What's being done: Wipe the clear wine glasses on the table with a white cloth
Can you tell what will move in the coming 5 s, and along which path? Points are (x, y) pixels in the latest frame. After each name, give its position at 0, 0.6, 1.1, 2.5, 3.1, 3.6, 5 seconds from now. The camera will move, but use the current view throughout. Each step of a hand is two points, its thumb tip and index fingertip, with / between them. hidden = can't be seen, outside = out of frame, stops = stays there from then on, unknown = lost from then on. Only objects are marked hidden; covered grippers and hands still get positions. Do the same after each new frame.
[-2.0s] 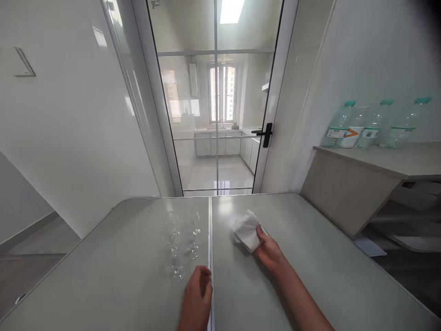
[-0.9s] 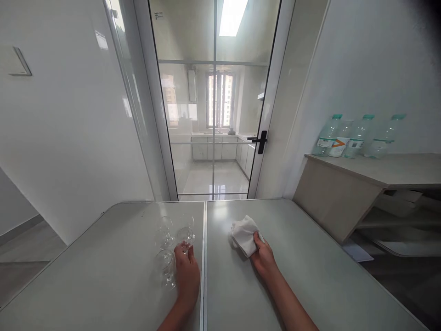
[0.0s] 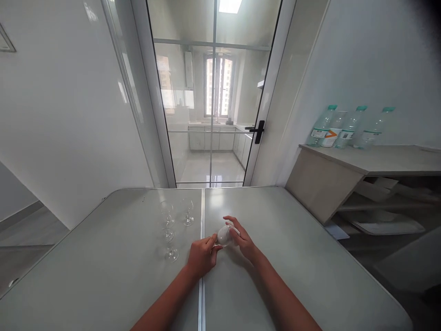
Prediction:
white cloth: (225, 235) (230, 239) hidden (234, 236) (247, 228) (225, 225) (226, 223)
clear wine glass: (220, 237) (224, 241) (231, 241) (227, 238) (233, 245) (222, 232) (221, 234)
left hand: (217, 245)/(220, 240) (220, 246)/(221, 241) (226, 246)/(224, 256) (220, 245)/(221, 239) (224, 246)/(226, 255) (220, 241)/(219, 245) (218, 247)/(217, 251)

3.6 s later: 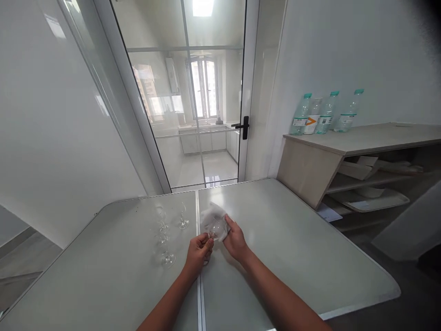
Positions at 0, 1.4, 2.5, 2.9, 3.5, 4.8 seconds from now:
white cloth: (216, 222) (216, 220) (210, 235) (209, 242) (207, 241) (218, 230)
clear wine glass: (214, 230) (213, 232) (204, 231) (204, 235) (200, 236) (208, 238)
left hand: (213, 239)/(213, 244) (213, 246)/(212, 250) (206, 235)/(208, 239) (208, 237)/(202, 227) (204, 236)/(200, 226) (214, 242)/(206, 230)
right hand: (226, 216)/(213, 214) (210, 243)/(202, 241) (210, 231)/(205, 230) (212, 239)/(206, 240) (206, 238)/(207, 244) (217, 223)/(218, 226)

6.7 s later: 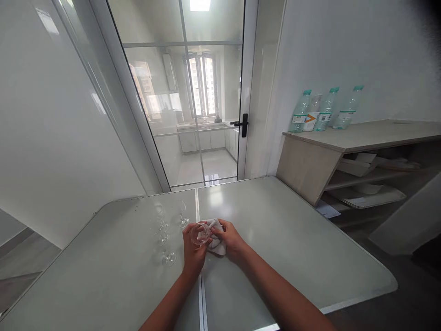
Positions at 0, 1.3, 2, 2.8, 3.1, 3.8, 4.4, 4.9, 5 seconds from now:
white cloth: (216, 238) (237, 227) (242, 226) (224, 223) (226, 236) (223, 235) (217, 227) (217, 227) (218, 231)
clear wine glass: (203, 235) (237, 218) (240, 210) stops
clear wine glass: (166, 250) (166, 250) (160, 249) (207, 225) (208, 231) stops
left hand: (211, 238)/(197, 226) (203, 242)/(202, 238) (171, 245)/(157, 245) (210, 232)/(205, 214) (208, 236)/(205, 219) (206, 236)/(203, 220) (206, 240)/(208, 223) (205, 238)/(203, 220) (207, 241)/(207, 223)
right hand: (211, 229)/(209, 228) (238, 218)/(238, 218) (239, 216)/(241, 211) (223, 226)/(218, 224) (228, 218)/(223, 216) (225, 221)/(228, 223) (222, 222)/(219, 214) (219, 230)/(215, 216) (218, 230)/(213, 216)

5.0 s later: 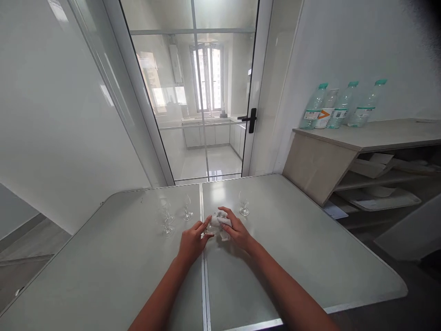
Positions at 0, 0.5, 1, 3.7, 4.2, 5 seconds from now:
white cloth: (222, 225) (221, 230) (222, 227) (221, 224) (219, 214) (219, 228)
clear wine glass: (212, 227) (216, 233) (217, 228) (219, 230) (208, 223) (221, 236)
left hand: (210, 235)/(211, 217) (222, 244)/(225, 232) (213, 235)/(214, 220) (217, 237)/(217, 234) (211, 225)/(211, 235) (217, 241)/(219, 241)
right hand: (223, 224)/(218, 210) (226, 223)/(217, 212) (228, 213)/(222, 204) (230, 212)/(224, 220) (223, 218)/(216, 209) (228, 216)/(220, 225)

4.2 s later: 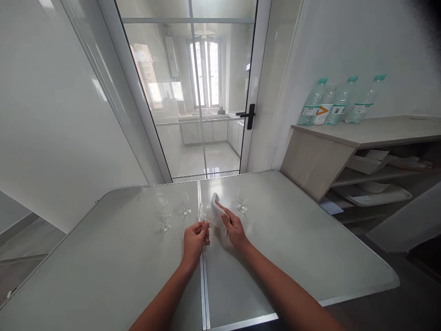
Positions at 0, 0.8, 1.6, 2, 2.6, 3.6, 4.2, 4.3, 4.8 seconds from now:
white cloth: (217, 211) (217, 225) (212, 223) (212, 234) (208, 238) (215, 221) (217, 224) (215, 227) (217, 228)
clear wine glass: (206, 220) (220, 233) (208, 220) (205, 224) (200, 224) (193, 222) (199, 228) stops
left hand: (210, 222)/(209, 232) (215, 238)/(218, 238) (210, 229)/(212, 234) (211, 226)/(204, 214) (205, 222)/(203, 216) (204, 223)/(190, 215) (210, 228)/(197, 219) stops
right hand: (221, 215)/(215, 206) (226, 213)/(219, 222) (215, 224)/(207, 217) (215, 228)/(209, 231) (210, 231)/(208, 233) (219, 212)/(216, 213) (211, 225)/(211, 219) (211, 226)/(208, 221) (213, 223)/(213, 222)

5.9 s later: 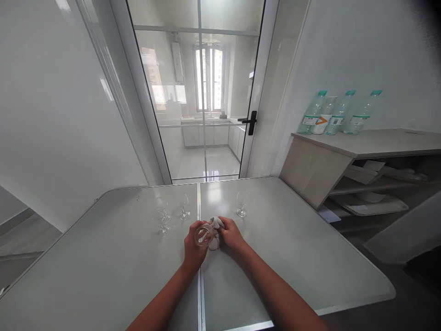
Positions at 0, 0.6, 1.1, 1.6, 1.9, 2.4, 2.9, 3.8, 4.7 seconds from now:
white cloth: (215, 232) (218, 229) (219, 246) (253, 226) (259, 217) (256, 223) (255, 224) (243, 246) (219, 237)
clear wine glass: (205, 236) (202, 227) (213, 230) (260, 218) (274, 204) (264, 204) (262, 204) stops
clear wine glass: (162, 222) (162, 222) (162, 222) (162, 222) (162, 222) (162, 222) (162, 222) (158, 214) (201, 226)
left hand: (212, 234)/(204, 225) (207, 227)/(194, 216) (214, 235)/(207, 219) (198, 231)/(191, 226) (173, 228)/(165, 226) (140, 221)/(127, 217) (159, 218)/(134, 212) (168, 213)/(151, 211) (204, 230)/(200, 214)
right hand: (213, 229)/(214, 231) (226, 227)/(220, 228) (214, 240)/(211, 242) (246, 208)/(244, 207) (266, 201)/(264, 201) (260, 209)/(260, 210) (258, 210)/(259, 211) (228, 221)/(233, 232) (223, 221)/(216, 225)

